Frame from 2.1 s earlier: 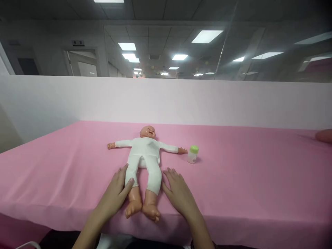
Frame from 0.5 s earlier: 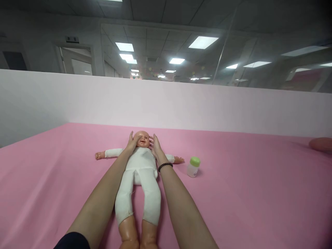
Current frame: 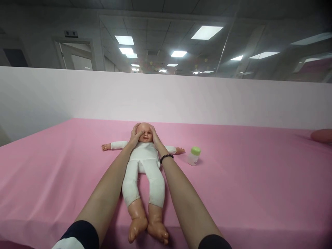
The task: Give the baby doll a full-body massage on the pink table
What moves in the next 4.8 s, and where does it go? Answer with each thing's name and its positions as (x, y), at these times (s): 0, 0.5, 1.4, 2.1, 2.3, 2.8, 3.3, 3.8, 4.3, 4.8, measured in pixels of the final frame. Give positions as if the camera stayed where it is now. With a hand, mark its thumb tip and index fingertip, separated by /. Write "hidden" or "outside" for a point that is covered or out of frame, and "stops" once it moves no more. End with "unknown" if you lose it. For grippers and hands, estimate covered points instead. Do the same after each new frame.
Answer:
baby doll in white outfit: (144, 156) (144, 157) (144, 156) (143, 154) (142, 151) (144, 149) stops

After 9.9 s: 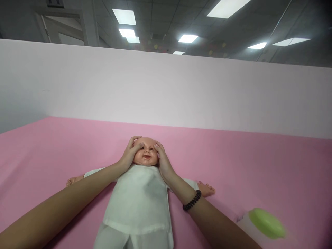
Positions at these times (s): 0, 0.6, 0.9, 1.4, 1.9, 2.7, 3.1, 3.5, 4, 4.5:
left hand: (143, 143)/(141, 138) (144, 143)/(141, 137) (146, 143)/(141, 138) (142, 142)/(140, 137) (145, 143)/(141, 138) (142, 141)/(140, 138) (144, 142)/(140, 137) (142, 142)/(140, 137) (142, 144)/(140, 138) (144, 156)/(141, 135)
right hand: (154, 145)/(153, 141) (152, 145)/(153, 141) (150, 145)/(153, 141) (152, 145)/(152, 141) (153, 145)/(153, 142) (153, 145)/(152, 141) (151, 145)/(153, 140) (152, 145)/(152, 140) (152, 145)/(152, 140) (146, 164)/(154, 138)

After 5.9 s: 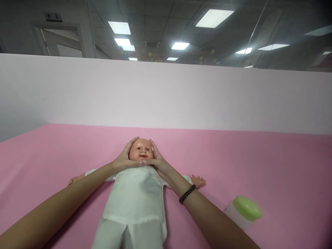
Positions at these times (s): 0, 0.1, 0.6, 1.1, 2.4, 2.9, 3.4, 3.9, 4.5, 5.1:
left hand: (143, 161)/(139, 137) (143, 162)/(139, 137) (142, 160)/(139, 137) (142, 160)/(139, 137) (141, 159)/(138, 137) (140, 154)/(137, 138) (139, 154)/(137, 139) (119, 171)/(121, 156) (167, 185)/(180, 189) (161, 187)/(177, 191)
right hand: (144, 161)/(150, 139) (144, 161)/(151, 139) (145, 161)/(151, 140) (146, 162)/(151, 139) (147, 161)/(151, 139) (148, 147)/(150, 139) (147, 147)/(150, 141) (171, 176)/(167, 161) (186, 182)/(179, 180) (186, 179)/(179, 158)

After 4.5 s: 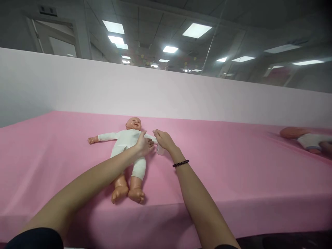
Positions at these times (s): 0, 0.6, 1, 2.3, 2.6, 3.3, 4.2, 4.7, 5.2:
left hand: (147, 130)/(154, 137) (144, 131)/(153, 139) (144, 131)/(154, 138) (139, 131)/(140, 125) (137, 138)/(138, 135) (131, 138)/(134, 134) (129, 139)/(135, 137) (125, 137)/(127, 137) (128, 139)/(133, 134)
right hand: (156, 130)/(154, 134) (155, 126)/(154, 122) (153, 128)/(153, 126) (144, 134)/(145, 130) (136, 138)/(136, 133) (130, 138)/(129, 132) (131, 139)/(129, 134) (133, 138)/(136, 135) (132, 138)/(130, 133)

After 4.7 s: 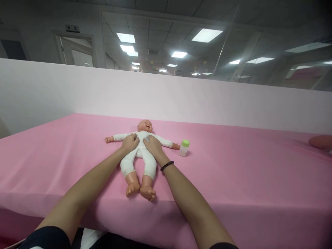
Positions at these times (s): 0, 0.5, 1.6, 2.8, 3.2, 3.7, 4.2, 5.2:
left hand: (138, 138)/(139, 138) (140, 140)/(144, 136) (140, 139)/(141, 139) (140, 138)/(138, 141) (141, 140)/(145, 137) (139, 139)/(141, 140) (141, 141)/(146, 137) (142, 140)/(143, 141)
right hand: (145, 139)/(147, 137) (144, 139)/(142, 134) (144, 139)/(144, 134) (144, 138)/(147, 137) (144, 139)/(141, 135) (144, 139)/(149, 136) (143, 139)/(141, 135) (144, 139)/(141, 139)

